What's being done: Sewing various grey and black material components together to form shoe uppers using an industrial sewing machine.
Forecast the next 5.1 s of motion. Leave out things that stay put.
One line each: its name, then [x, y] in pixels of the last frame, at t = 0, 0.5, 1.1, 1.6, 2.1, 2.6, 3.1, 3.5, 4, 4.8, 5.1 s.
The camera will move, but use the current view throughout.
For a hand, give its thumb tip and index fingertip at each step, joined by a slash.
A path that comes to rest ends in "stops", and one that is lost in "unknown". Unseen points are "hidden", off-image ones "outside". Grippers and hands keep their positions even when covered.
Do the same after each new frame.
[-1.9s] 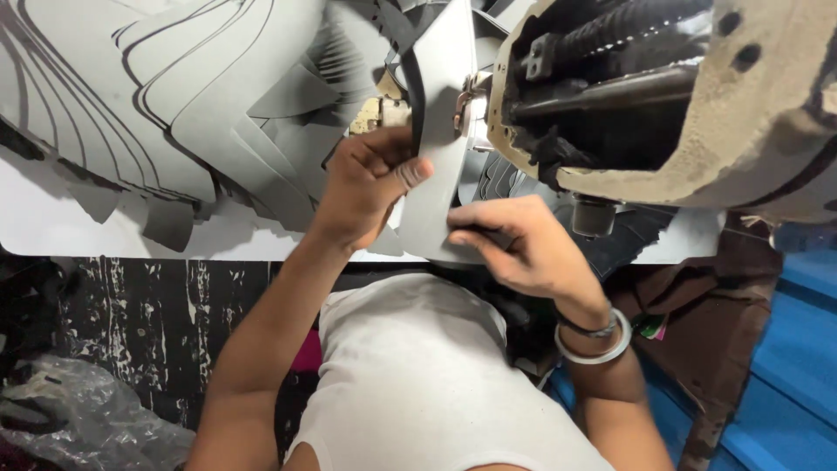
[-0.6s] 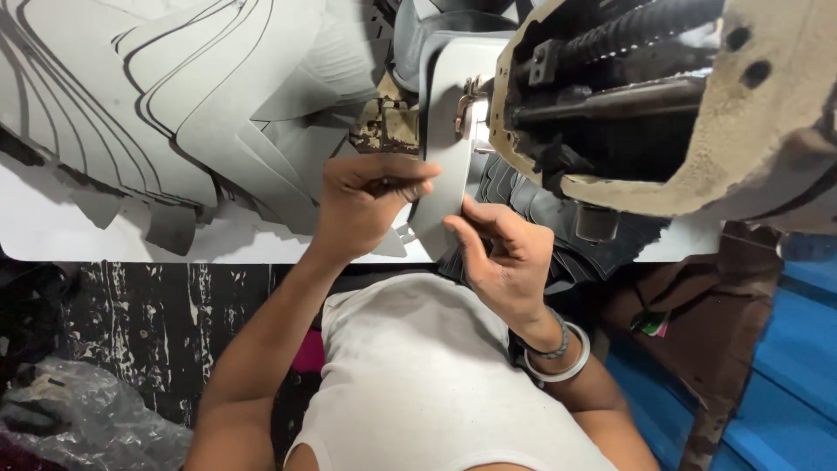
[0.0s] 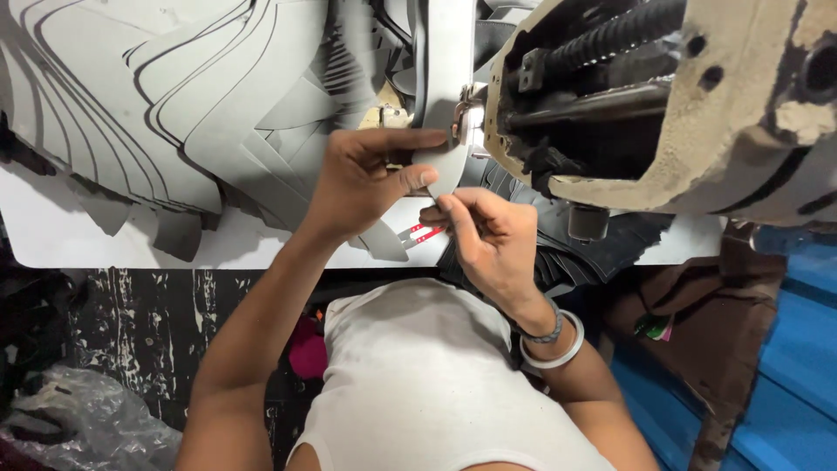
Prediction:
grey curved shoe panel with black lining: [447, 52] [431, 27] [391, 84] [391, 84] [391, 84] [391, 84] [391, 84] [391, 84] hidden hidden hidden
grey curved shoe panel: hidden [244, 101] [238, 118] [426, 187] [432, 252] [454, 260] [409, 265] [388, 262] [421, 238] [445, 163] [437, 130]
black curved lining piece: hidden hidden [620, 197] [445, 217] [429, 259] [413, 301] hidden hidden hidden [414, 131] [416, 126]
left hand: [430, 176]/[436, 141] [441, 105]/[430, 61] [244, 145]/[211, 144] [406, 220]/[414, 209] [432, 208]/[432, 180] [458, 217]/[452, 174] [433, 193]/[439, 152] [426, 187]/[435, 146] [444, 149]/[433, 89] [442, 197]/[437, 180] [432, 146]/[426, 120]
right hand: [445, 200]/[438, 205] [473, 165]/[465, 167] [596, 202]/[598, 195] [474, 236]/[461, 213] [449, 305]/[449, 292] [465, 327]/[456, 310] [415, 326]/[406, 310] [395, 318]/[384, 301] [441, 291]/[431, 273] [529, 153]/[507, 128] [553, 145]/[493, 153]

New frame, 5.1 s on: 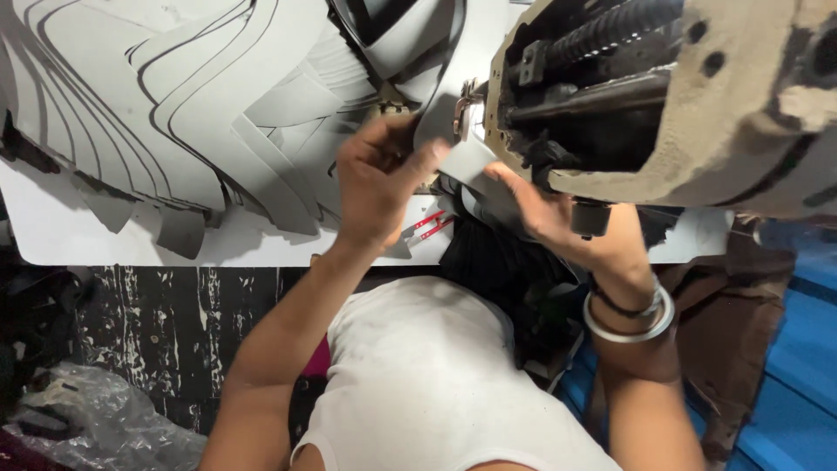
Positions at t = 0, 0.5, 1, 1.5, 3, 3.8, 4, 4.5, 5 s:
grey curved shoe panel: [445, 131] [452, 119] [463, 192] [466, 175] [445, 94] [421, 86] [467, 157] stops
black curved lining piece: [424, 126] [429, 117] [428, 116] [428, 116] [427, 107] hidden hidden hidden hidden
grey curved shoe panel: hidden hidden hidden hidden [207, 152] [207, 152] [207, 152] [353, 186] [475, 320]
black curved lining piece: hidden hidden hidden hidden hidden hidden hidden [603, 301] [482, 223]
left hand: [440, 147]/[434, 121] [439, 175]/[434, 138] [450, 162]/[449, 115] [465, 181]/[447, 134] [421, 200]/[433, 170] [457, 152]/[442, 104] [412, 177]/[399, 135] [363, 181]/[350, 177] [438, 225]/[448, 206]
right hand: [563, 147]/[501, 154] [472, 217]/[475, 200] [496, 223]/[490, 208] [542, 209]/[529, 190] [446, 222]/[444, 223] [489, 206]/[480, 207] [567, 271]/[584, 259] [608, 304]/[620, 301] [511, 240]/[506, 223]

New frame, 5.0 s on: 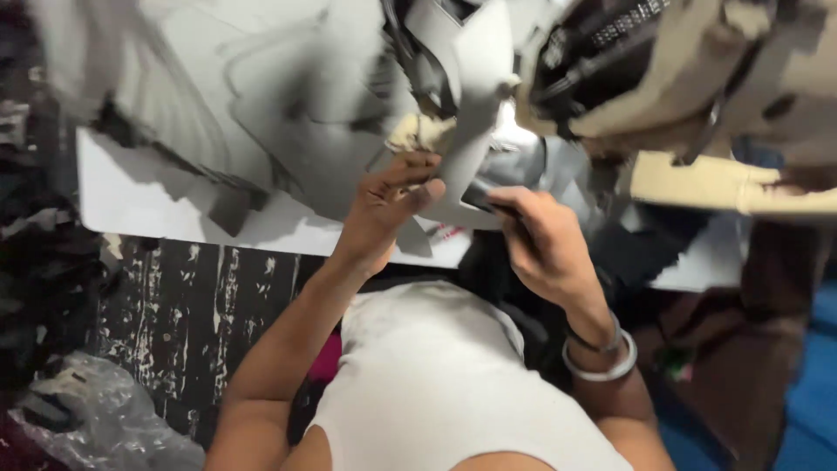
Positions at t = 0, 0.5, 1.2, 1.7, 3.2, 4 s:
grey curved shoe panel: [460, 164] [458, 186] [467, 216] [456, 210] [468, 107] [474, 59]
black curved lining piece: [479, 196] [439, 263] [471, 131] [396, 263] [437, 110] hidden
left hand: [437, 194]/[447, 180] [440, 222]/[442, 208] [460, 178]/[459, 150] [466, 163]/[466, 140] [450, 172]/[450, 164] [460, 86]/[442, 37]
right hand: [507, 214]/[501, 198] [485, 241]/[475, 227] [454, 279]/[456, 270] [437, 298]/[431, 283] [498, 180]/[497, 151] [484, 166]/[490, 146]

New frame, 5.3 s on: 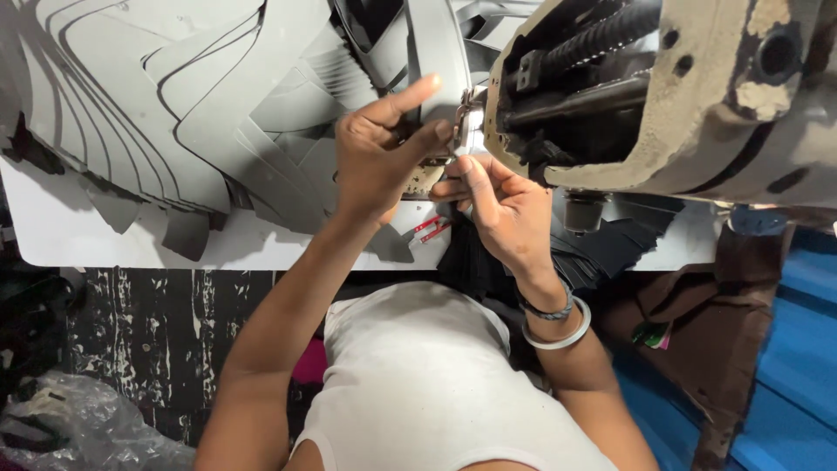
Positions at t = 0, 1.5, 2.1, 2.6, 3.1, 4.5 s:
grey curved shoe panel: [438, 46] [442, 71] [442, 71] [442, 71] [442, 71] hidden
grey curved shoe panel with black lining: [209, 124] [430, 210] [422, 251] [431, 261] [399, 256] [441, 154]
left hand: [446, 129]/[438, 83] [420, 234]/[431, 219] [427, 223]/[427, 198] [449, 214]/[448, 183] [438, 185]/[445, 151] [433, 185]/[433, 179]
right hand: [468, 164]/[449, 166] [461, 258]/[455, 246] [432, 298]/[436, 295] [429, 328]/[436, 320] [397, 316]/[397, 305] [514, 161]/[472, 160]

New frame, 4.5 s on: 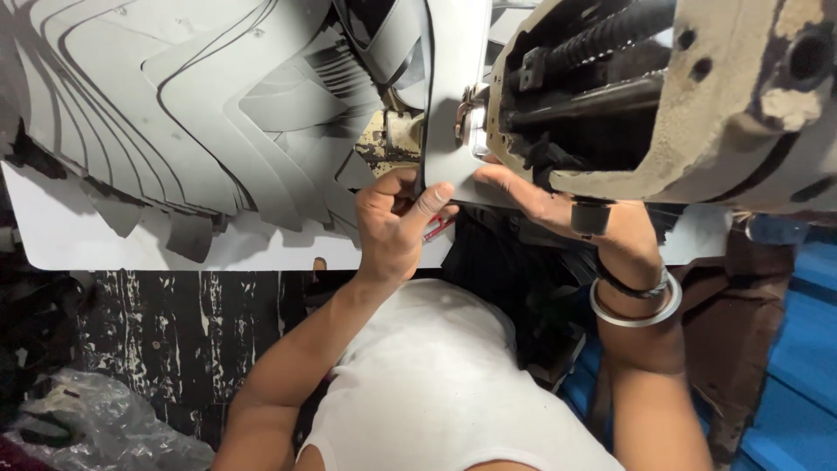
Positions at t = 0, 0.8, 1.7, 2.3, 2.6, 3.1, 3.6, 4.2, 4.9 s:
grey curved shoe panel with black lining: [451, 157] [451, 102] [441, 53] [444, 59] [384, 68] [342, 82] [332, 82] [349, 80] [364, 78]
red thread snips: [435, 230] [435, 230] [435, 230] [479, 210] [503, 199] [547, 179] [509, 202] [514, 231] [519, 264]
metal roller presser foot: [463, 122] [463, 122] [463, 122] [463, 122] [463, 122] [463, 122] [472, 117] [485, 82] [497, 104]
left hand: [443, 188]/[443, 182] [430, 185]/[435, 158] [450, 150]/[445, 100] [454, 112]/[438, 54] [384, 146]/[370, 101] [346, 209]/[345, 176] [484, 166]/[481, 125] [469, 99]/[465, 66] [397, 87]/[380, 15]
right hand: [528, 162]/[484, 163] [458, 219]/[462, 204] [471, 169]/[457, 173] [437, 256]/[426, 228] [444, 263]/[440, 252] [533, 186]/[525, 184] [539, 139]/[537, 179] [551, 170]/[557, 163] [427, 235]/[453, 239]

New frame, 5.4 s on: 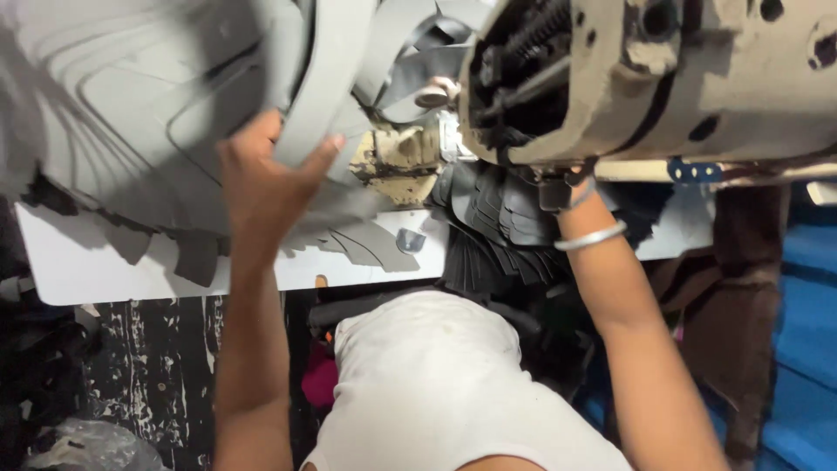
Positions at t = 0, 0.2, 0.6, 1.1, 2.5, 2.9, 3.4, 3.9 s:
grey curved shoe panel with black lining: [314, 111] [334, 149] [347, 191] [347, 195] [369, 165] [354, 141] stops
left hand: [338, 140]/[313, 132] [366, 162]/[326, 178] [351, 203]/[349, 212] [354, 209]/[354, 209] [378, 217]/[340, 167] [392, 205]/[368, 152] [399, 181]/[391, 162] [439, 183]/[443, 184]
right hand: [500, 115]/[496, 88] [467, 53]/[460, 25] [481, 86]/[477, 67] [508, 109]/[505, 94] [512, 176]/[506, 168] [516, 176]/[508, 173] [516, 185]/[484, 161] [540, 195]/[514, 167]

